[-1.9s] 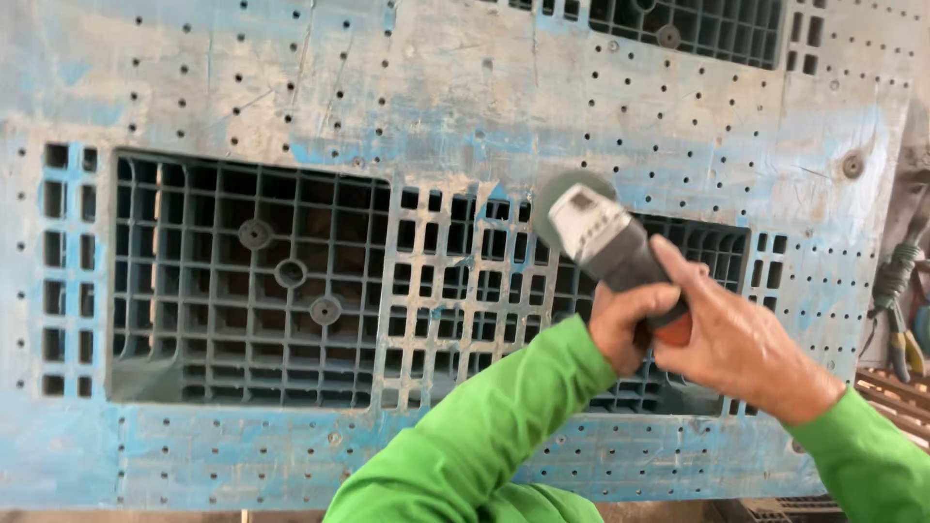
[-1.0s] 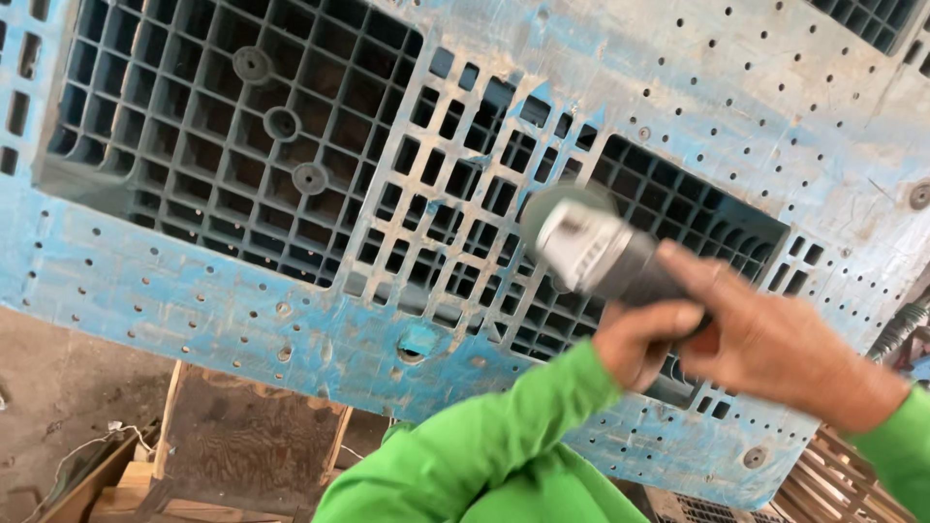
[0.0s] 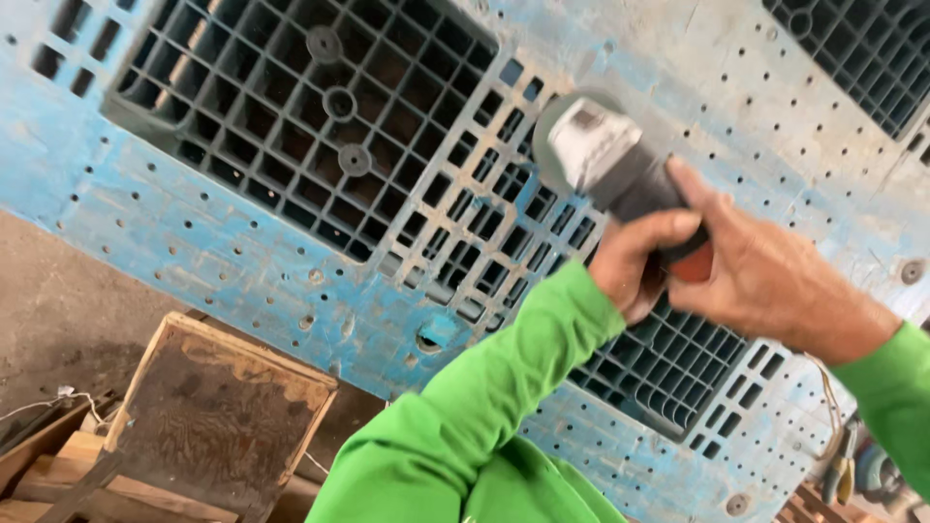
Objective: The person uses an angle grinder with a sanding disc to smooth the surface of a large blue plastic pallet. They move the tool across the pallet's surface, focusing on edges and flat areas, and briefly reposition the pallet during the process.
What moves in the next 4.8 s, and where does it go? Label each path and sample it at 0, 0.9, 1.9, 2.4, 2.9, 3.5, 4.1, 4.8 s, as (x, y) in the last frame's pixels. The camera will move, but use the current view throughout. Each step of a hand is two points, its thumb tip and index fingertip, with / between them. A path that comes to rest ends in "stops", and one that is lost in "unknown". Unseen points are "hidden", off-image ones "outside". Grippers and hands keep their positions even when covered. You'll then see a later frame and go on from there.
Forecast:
angle grinder with sanding disc: (639, 189) (550, 205) (593, 153) (671, 119) (716, 209) (701, 168) (642, 268) (662, 235)
left hand: (688, 215)/(699, 190) (602, 242)/(631, 202) (640, 179)/(652, 161) (708, 143)/(723, 130) (762, 235)/(768, 214) (739, 180)/(752, 175) (681, 314)/(697, 271) (699, 269)/(707, 249)
right hand: (669, 283)/(680, 158) (599, 297)/(589, 169) (621, 254)/(634, 113) (677, 231)/(716, 90) (729, 310)/(769, 179) (713, 270)/(760, 134) (675, 365)/(684, 237) (671, 331)/(703, 207)

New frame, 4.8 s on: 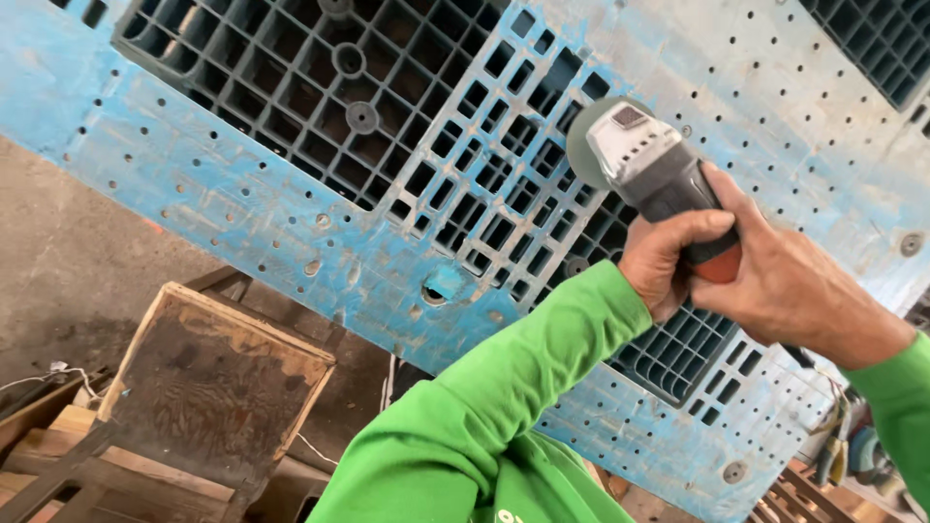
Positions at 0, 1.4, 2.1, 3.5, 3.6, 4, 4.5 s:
angle grinder with sanding disc: (674, 195) (567, 329) (694, 262) (677, 324) (660, 335) (527, 361) (474, 265)
left hand: (712, 224)/(717, 209) (604, 368)/(633, 347) (724, 300)/(737, 281) (711, 363)/(712, 354) (693, 387)/(697, 372) (567, 401)/(592, 367) (515, 296)/(540, 261)
right hand: (684, 287)/(714, 168) (582, 425)/(613, 304) (690, 346)/(746, 251) (664, 412)/(720, 315) (660, 430)/(712, 329) (557, 453)/(568, 338) (528, 354)/(506, 241)

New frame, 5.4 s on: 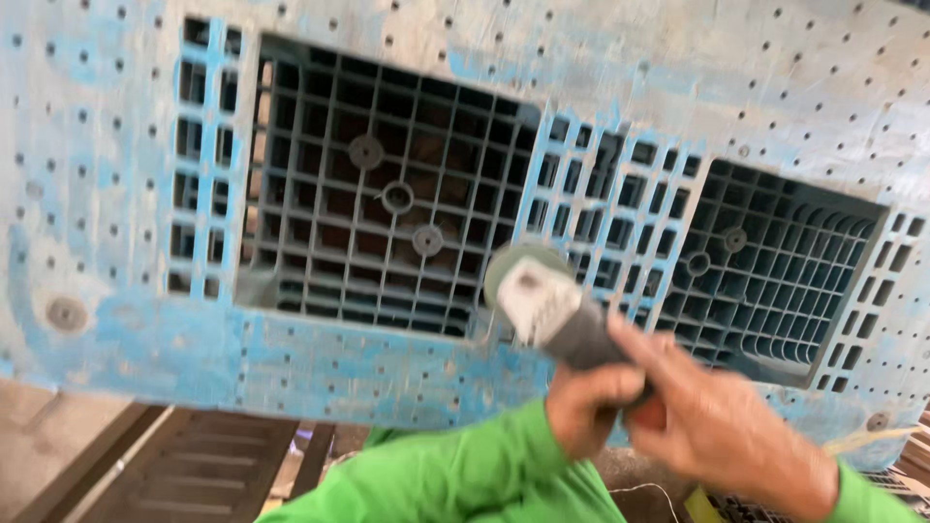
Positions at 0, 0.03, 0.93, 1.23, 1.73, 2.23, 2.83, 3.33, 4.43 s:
angle grinder with sanding disc: (584, 336) (583, 317) (512, 199) (363, 169) (92, 174) (319, 186) (315, 136) (217, 117) (19, 75)
left hand: (633, 371)/(658, 326) (633, 356)/(660, 310) (537, 214)/(558, 203) (370, 187)/(418, 184) (118, 187)/(192, 165) (321, 202)/(364, 184) (335, 156)/(385, 149) (263, 140)/(327, 140) (49, 90)/(132, 67)
right hand: (630, 423)/(621, 306) (628, 410)/(622, 292) (512, 299)/(561, 186) (384, 291)/(432, 157) (138, 302)/(106, 121) (349, 299)/(384, 167) (324, 248)/(350, 97) (239, 235)/(198, 60) (122, 207)/(51, 24)

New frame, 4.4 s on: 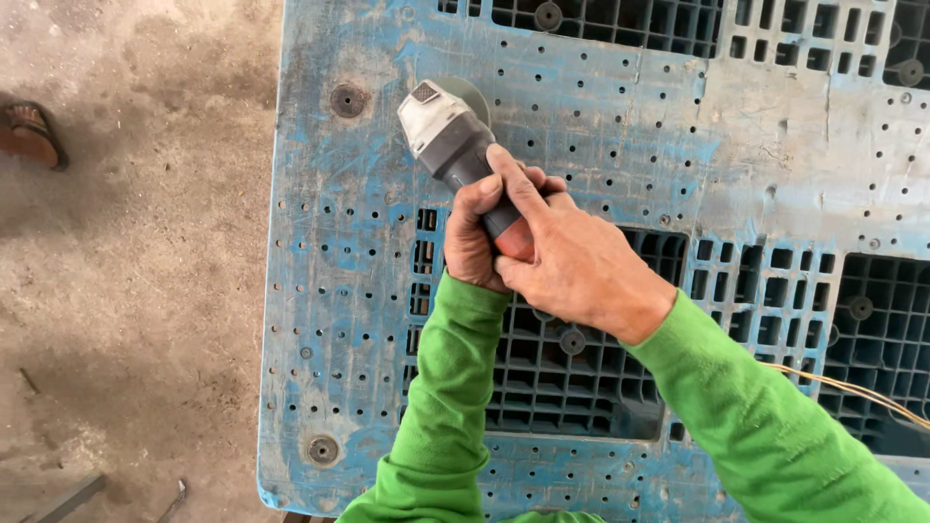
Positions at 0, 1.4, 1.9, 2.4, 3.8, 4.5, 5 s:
angle grinder with sanding disc: (471, 169) (483, 163) (639, 175) (869, 219) (844, 188) outside outside
left hand: (491, 182)/(531, 169) (519, 174)/(548, 150) (671, 197)/(696, 193) (900, 238)/(908, 247) (860, 208)/(881, 217) outside outside
right hand: (507, 267)/(509, 142) (529, 249)/(500, 112) (657, 269)/(688, 141) (831, 306)/outside (847, 290)/(905, 182) outside (913, 342)/outside

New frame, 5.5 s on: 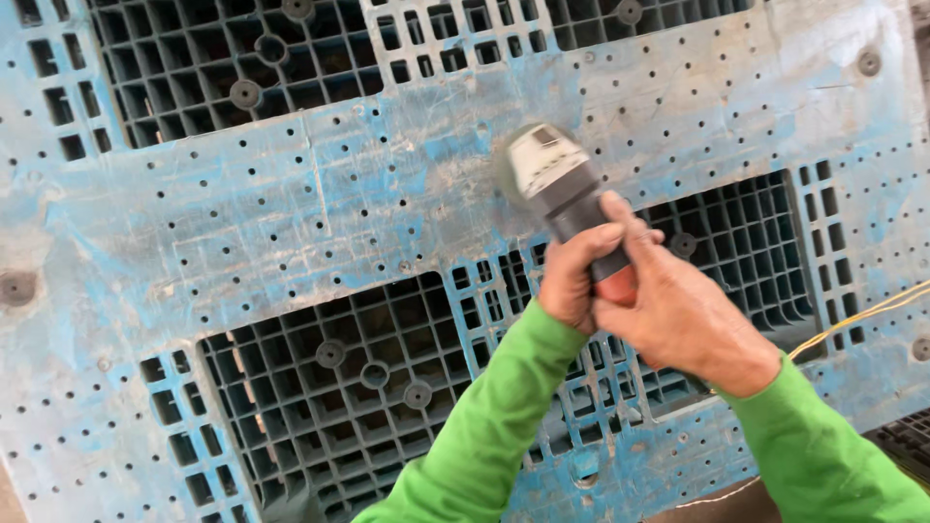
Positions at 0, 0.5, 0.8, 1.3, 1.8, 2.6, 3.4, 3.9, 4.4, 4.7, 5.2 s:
angle grinder with sanding disc: (580, 216) (684, 147) (772, 164) (622, 246) (626, 226) (479, 281) (803, 219) (878, 174) outside (929, 397) outside
left hand: (607, 234)/(621, 217) (705, 171)/(737, 178) (798, 178)/(803, 181) (658, 260)/(665, 242) (657, 237)/(680, 229) (501, 285)/(532, 261) (824, 231)/(833, 226) (894, 185)/(899, 187) outside outside outside/(928, 471)
right hand: (595, 304)/(618, 187) (699, 242)/(743, 127) (754, 242)/(828, 143) (653, 333)/(665, 224) (661, 317)/(671, 203) (542, 363)/(508, 250) (820, 288)/(858, 184) (900, 238)/(928, 153) outside (875, 418)/(915, 394) (926, 491)/(923, 462)

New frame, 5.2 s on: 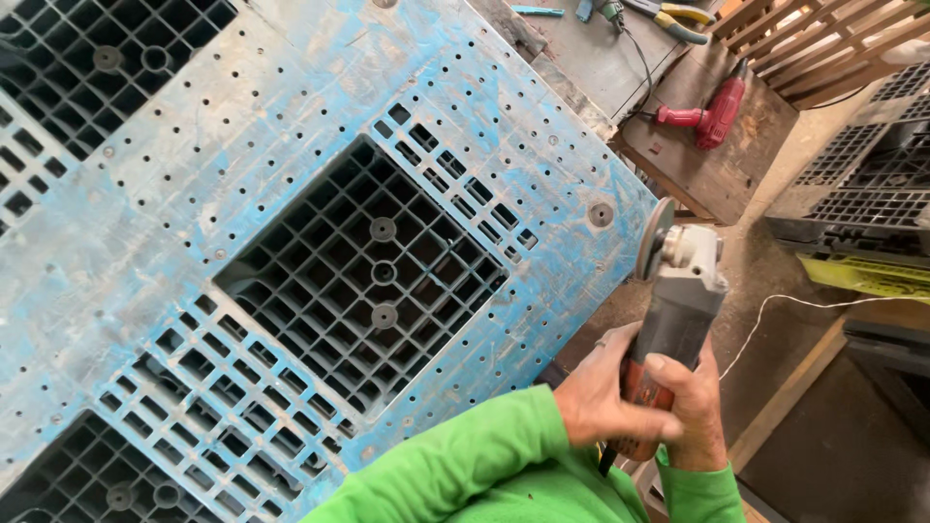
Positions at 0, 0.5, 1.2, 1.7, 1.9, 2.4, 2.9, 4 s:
angle grinder with sanding disc: (674, 327) (774, 264) (860, 174) (791, 231) (794, 248) (782, 231) (754, 198) (773, 210)
large blue plastic pallet: (189, 247) (189, 247) (500, 265) (505, 247) (494, 228) (596, 192) (614, 182) (639, 176)
left hand: (664, 433)/(653, 333) (719, 402)/(735, 338) (672, 228)/(640, 208) (691, 208)/(679, 190) (682, 201)/(682, 183) (686, 203)/(685, 189) (660, 211)/(656, 193) (688, 227)/(675, 218)
right hand: (657, 357)/(665, 314) (774, 292)/(720, 278) (863, 195)/(810, 199) (799, 239)/(767, 253) (799, 258)/(766, 266) (793, 239)/(764, 246) (765, 204)/(740, 218) (778, 212)/(758, 227)

